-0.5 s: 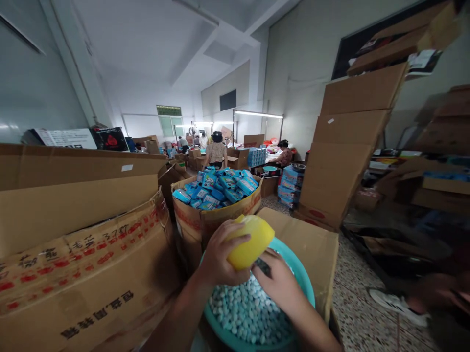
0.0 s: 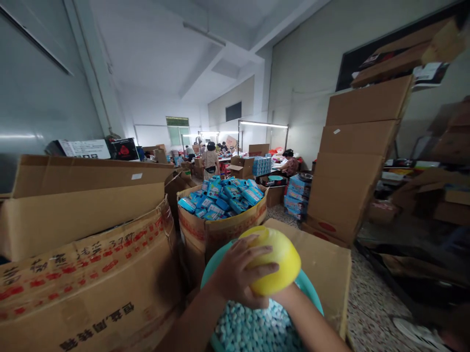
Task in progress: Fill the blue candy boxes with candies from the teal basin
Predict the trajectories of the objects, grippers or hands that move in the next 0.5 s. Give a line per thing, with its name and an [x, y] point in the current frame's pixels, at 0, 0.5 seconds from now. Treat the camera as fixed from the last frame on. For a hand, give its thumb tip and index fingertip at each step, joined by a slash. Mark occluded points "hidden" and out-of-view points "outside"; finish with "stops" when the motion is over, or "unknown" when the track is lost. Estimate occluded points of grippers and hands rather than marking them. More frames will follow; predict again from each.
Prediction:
yellow plastic bowl: [270, 261] [258, 250]
left hand: [270, 299]/[277, 269] [254, 275]/[257, 251]

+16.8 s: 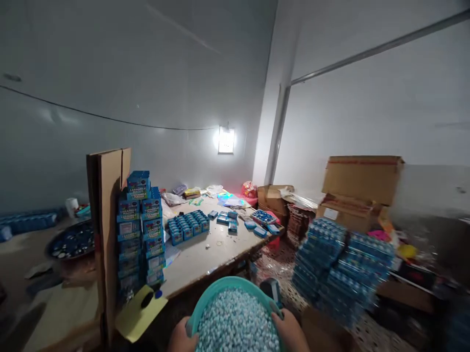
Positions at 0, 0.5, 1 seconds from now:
teal basin of candies: [236, 321] [231, 239] [231, 248]

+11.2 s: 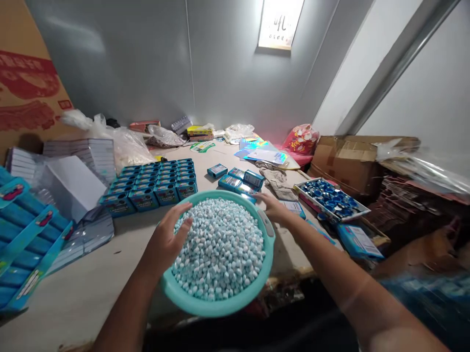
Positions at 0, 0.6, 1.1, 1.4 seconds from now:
teal basin of candies: [218, 250] [214, 257] [221, 240] [221, 240]
blue candy box: hidden [260, 200] [253, 186] [200, 191]
left hand: [193, 219]/[194, 207] [197, 227]/[196, 220] [230, 205]/[220, 171] [211, 194]/[202, 186]
right hand: [255, 211]/[250, 199] [257, 205]/[256, 193] [269, 175]/[251, 172] unknown

